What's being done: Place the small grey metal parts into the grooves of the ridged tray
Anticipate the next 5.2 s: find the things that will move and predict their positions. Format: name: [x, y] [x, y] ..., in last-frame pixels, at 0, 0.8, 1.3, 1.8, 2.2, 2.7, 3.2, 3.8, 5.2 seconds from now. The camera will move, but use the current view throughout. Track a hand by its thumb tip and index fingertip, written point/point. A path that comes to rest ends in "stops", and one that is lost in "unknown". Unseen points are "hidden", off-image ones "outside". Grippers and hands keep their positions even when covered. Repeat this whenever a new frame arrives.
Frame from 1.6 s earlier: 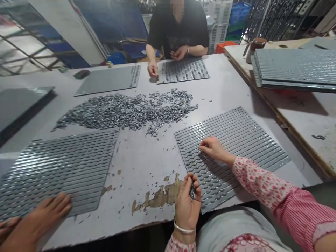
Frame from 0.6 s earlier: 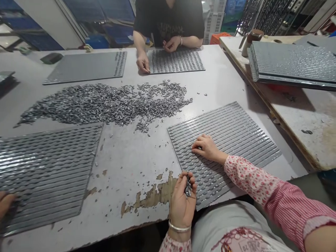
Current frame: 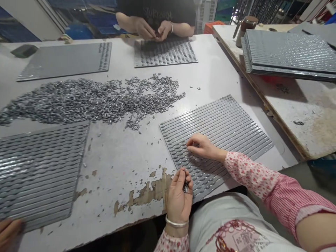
handful of small grey metal parts: [186, 187] [195, 188] [193, 185] [191, 188] [194, 186] [194, 189] [191, 182] [193, 187] [191, 186]
left hand: [184, 172]/[184, 170] [195, 177]/[195, 174] [188, 173]/[191, 166] [189, 174]/[192, 172] [192, 175]/[192, 174] [192, 174]/[192, 172] [190, 173]/[191, 168] [192, 176]/[191, 171] [190, 175]/[190, 172]
right hand: [188, 151]/[188, 149] [198, 156]/[201, 156] [194, 178]/[191, 174] [201, 154]/[201, 154] [198, 154]/[197, 155] [196, 153]/[197, 155] [197, 156]/[196, 157] [195, 149]/[195, 151] [193, 147]/[194, 148]

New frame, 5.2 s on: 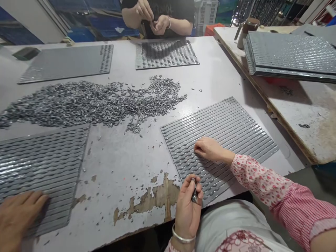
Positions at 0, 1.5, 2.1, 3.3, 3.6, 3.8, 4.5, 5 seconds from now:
handful of small grey metal parts: [195, 194] [193, 191] [194, 188] [192, 191] [192, 192] [192, 191] [190, 187] [189, 188]
left hand: [193, 182]/[193, 178] [190, 180]/[191, 176] [189, 176]/[189, 172] [191, 179]/[190, 172] [190, 178]/[190, 175] [190, 174]/[190, 172] [188, 179]/[189, 173] [186, 176]/[185, 165]
right hand: [196, 151]/[197, 152] [193, 148]/[193, 149] [193, 168]/[193, 169] [191, 145]/[191, 146] [191, 149]/[192, 149] [193, 173]/[193, 169] [191, 140]/[193, 141] [188, 176]/[184, 172]

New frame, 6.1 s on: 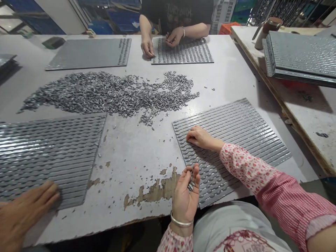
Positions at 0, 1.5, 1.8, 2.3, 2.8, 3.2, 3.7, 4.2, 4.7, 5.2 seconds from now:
handful of small grey metal parts: [192, 183] [191, 181] [188, 184] [194, 186] [194, 186] [193, 186] [195, 183] [195, 172] [192, 179] [192, 183]
left hand: [189, 173]/[189, 168] [187, 171]/[188, 164] [186, 172]/[189, 168] [192, 173]/[192, 171] [191, 171]/[192, 169] [190, 171]/[190, 169] [192, 167]/[194, 165] [193, 163]/[193, 158] [189, 168]/[191, 163] [190, 172]/[190, 164]
right hand: [188, 139]/[188, 141] [190, 153]/[190, 154] [193, 137]/[191, 138] [192, 137]/[192, 138] [193, 141]/[195, 140] [199, 139]/[201, 138] [198, 139]/[199, 139] [200, 146]/[200, 147] [198, 135]/[200, 136] [200, 137]/[202, 138]

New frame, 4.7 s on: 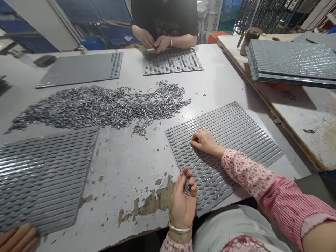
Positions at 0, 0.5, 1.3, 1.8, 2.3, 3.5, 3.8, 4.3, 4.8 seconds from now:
right hand: [192, 141]/[194, 142] [194, 143]/[196, 144] [186, 148]/[188, 149] [182, 142]/[185, 143] [179, 144]/[182, 143] [185, 142]/[184, 143] [185, 142]/[184, 143] [187, 145]/[187, 145] [183, 167]/[183, 166]

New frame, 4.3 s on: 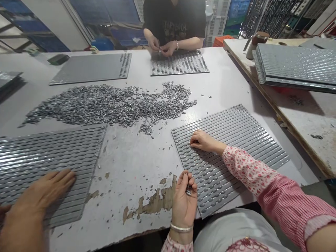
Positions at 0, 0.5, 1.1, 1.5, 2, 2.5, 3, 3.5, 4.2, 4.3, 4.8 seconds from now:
handful of small grey metal parts: [189, 190] [189, 184] [181, 185] [183, 185] [187, 182] [182, 184] [183, 184] [190, 187] [192, 189] [192, 189] [190, 187]
left hand: [186, 176]/[186, 172] [187, 170]/[185, 169] [178, 175]/[178, 168] [181, 173]/[181, 168] [185, 168]/[185, 166] [178, 176]/[179, 168] [181, 178]/[181, 173] [188, 174]/[188, 172] [190, 177]/[190, 174] [190, 176]/[189, 174] [188, 173]/[186, 171]
right hand: [192, 145]/[192, 145] [189, 167]/[189, 166] [186, 142]/[183, 142] [186, 141]/[184, 143] [188, 167]/[187, 165] [191, 136]/[189, 138] [188, 139]/[188, 140] [192, 175]/[192, 171] [195, 140]/[197, 141] [195, 139]/[197, 140] [191, 174]/[191, 170]

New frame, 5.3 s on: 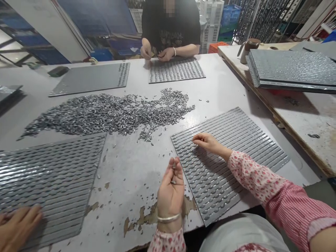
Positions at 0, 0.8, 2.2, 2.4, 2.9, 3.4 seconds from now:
handful of small grey metal parts: [174, 176] [178, 168] [170, 166] [169, 166] [173, 165] [157, 165]
left hand: [172, 171]/[172, 162] [181, 153]/[183, 152] [168, 153]/[167, 151] [168, 153]/[168, 152] [173, 153]/[173, 154] [142, 163]/[147, 156]
right hand: [193, 144]/[192, 144] [185, 148]/[184, 147] [183, 143]/[184, 143] [183, 143]/[185, 143] [178, 149]/[177, 147] [189, 140]/[186, 141]

